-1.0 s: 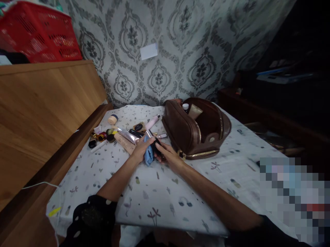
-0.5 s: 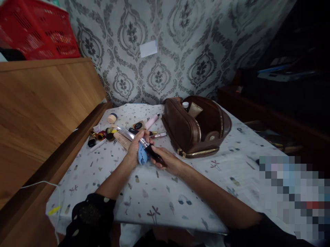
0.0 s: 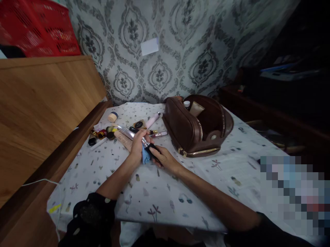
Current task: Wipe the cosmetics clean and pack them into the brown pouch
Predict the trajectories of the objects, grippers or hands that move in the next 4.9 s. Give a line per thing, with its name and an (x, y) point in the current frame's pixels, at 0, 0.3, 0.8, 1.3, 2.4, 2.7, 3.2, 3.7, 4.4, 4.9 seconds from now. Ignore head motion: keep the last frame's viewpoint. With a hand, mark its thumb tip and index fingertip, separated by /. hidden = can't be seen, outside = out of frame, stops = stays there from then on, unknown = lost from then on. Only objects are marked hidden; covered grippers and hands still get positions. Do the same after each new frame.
black bottle with silver cap: (152, 150) (152, 147) (151, 148) (148, 146) (151, 144) (151, 144) (152, 145) (152, 144) (150, 143) (151, 140)
right hand: (148, 147)/(152, 155) (149, 150)/(153, 153) (151, 143)/(150, 151) (150, 147)/(150, 151) (149, 148)/(152, 152) (149, 149)/(151, 152) (150, 152)/(153, 147) (150, 153)/(155, 143) (151, 146)/(151, 148) (156, 141)/(155, 148)

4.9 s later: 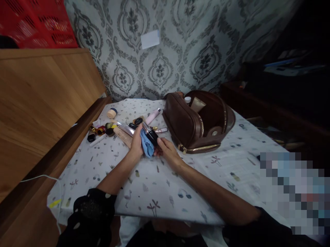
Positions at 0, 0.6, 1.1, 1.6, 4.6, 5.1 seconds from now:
black bottle with silver cap: (151, 136) (149, 139) (152, 136) (149, 140) (149, 137) (150, 127)
right hand: (156, 137)/(155, 144) (155, 139)/(154, 145) (157, 137)/(156, 143) (146, 149)/(153, 143) (152, 142)/(155, 143) (155, 137)/(156, 147)

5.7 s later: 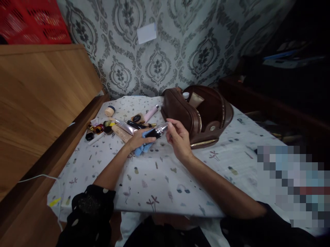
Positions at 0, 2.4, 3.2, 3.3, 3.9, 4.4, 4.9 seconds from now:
blue cleaning cloth: (143, 147) (179, 125) (178, 128) stops
black bottle with silver cap: (156, 132) (251, 90) (201, 106) hidden hidden hidden hidden
beige cosmetic tube: (196, 100) hidden (203, 96) (202, 96) stops
left hand: (155, 138)/(156, 132) (190, 106)/(191, 106) (184, 109)/(190, 108) stops
right hand: (169, 123)/(167, 122) (265, 83)/(268, 84) (203, 100)/(202, 97) (203, 99)/(201, 96) (204, 98)/(203, 92) (200, 100)/(202, 93) (204, 100)/(202, 92)

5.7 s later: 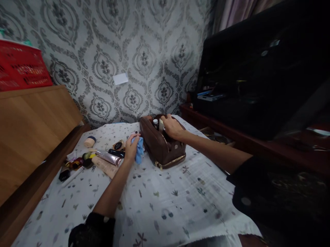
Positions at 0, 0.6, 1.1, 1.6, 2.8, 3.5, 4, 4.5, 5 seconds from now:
blue cleaning cloth: (139, 150) (140, 159) (139, 161) (132, 150) (132, 150) (124, 175) (122, 177) (119, 175) (119, 175)
black bottle with silver cap: hidden hidden (169, 136) hidden (174, 142) stops
pink tube with silver cap: (129, 139) (129, 139) (129, 139) (131, 139) (132, 139) (137, 171) (133, 171) (133, 168) (132, 167)
beige cosmetic tube: (161, 125) (162, 125) (166, 130) stops
left hand: (140, 136)/(141, 135) (142, 143)/(143, 147) (142, 146)/(141, 149) (133, 138)/(133, 141) (135, 137)/(129, 132) (125, 155)/(128, 158) (125, 155)/(126, 162) (122, 154)/(121, 161) (121, 154)/(119, 161)
right hand: (165, 125)/(162, 121) (164, 130)/(163, 126) (171, 138)/(167, 136) (153, 149)/(151, 152) (136, 162)/(139, 147) (136, 180)/(134, 172) (134, 183)/(133, 177) (135, 174)/(134, 161) (137, 172)/(134, 166)

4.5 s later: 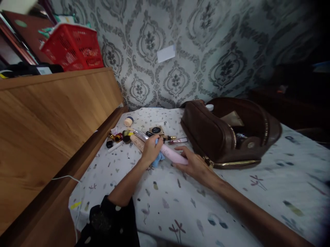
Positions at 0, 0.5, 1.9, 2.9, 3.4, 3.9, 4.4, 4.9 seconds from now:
blue cleaning cloth: (158, 158) (158, 158) (157, 156) (158, 157) (159, 156) (164, 158) stops
pink tube with silver cap: (172, 155) (171, 154) (172, 159) (173, 161) (173, 162) (175, 159) stops
left hand: (163, 137)/(161, 145) (161, 137)/(159, 145) (160, 134)/(160, 141) (164, 135)/(164, 140) (161, 134)/(160, 142) (171, 140)/(174, 146) (178, 151)/(176, 145) (176, 147)/(174, 145)
right hand: (175, 163)/(174, 149) (178, 161)/(174, 154) (171, 158)/(168, 156) (174, 161)/(167, 160) (172, 162)/(168, 155) (173, 158)/(169, 151) (172, 157)/(172, 156) (178, 151)/(181, 158)

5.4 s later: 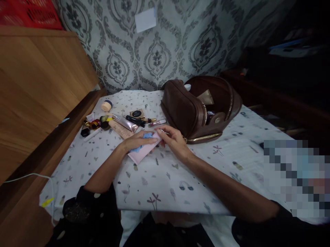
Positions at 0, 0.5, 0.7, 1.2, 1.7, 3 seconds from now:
blue cleaning cloth: (144, 139) (130, 147) (127, 141) (123, 135) (147, 138) (146, 134)
pink tube with silver cap: (145, 148) (151, 138) (149, 134) (140, 133) (146, 125) (149, 129)
left hand: (158, 140)/(156, 144) (147, 143)/(150, 138) (143, 138)/(145, 130) (130, 113)/(129, 117) (143, 117)/(147, 122) (155, 126)/(151, 124)
right hand: (156, 130)/(155, 132) (164, 123)/(163, 126) (162, 125)/(163, 127) (153, 135)/(152, 133) (155, 132)/(154, 132) (148, 144)/(153, 136)

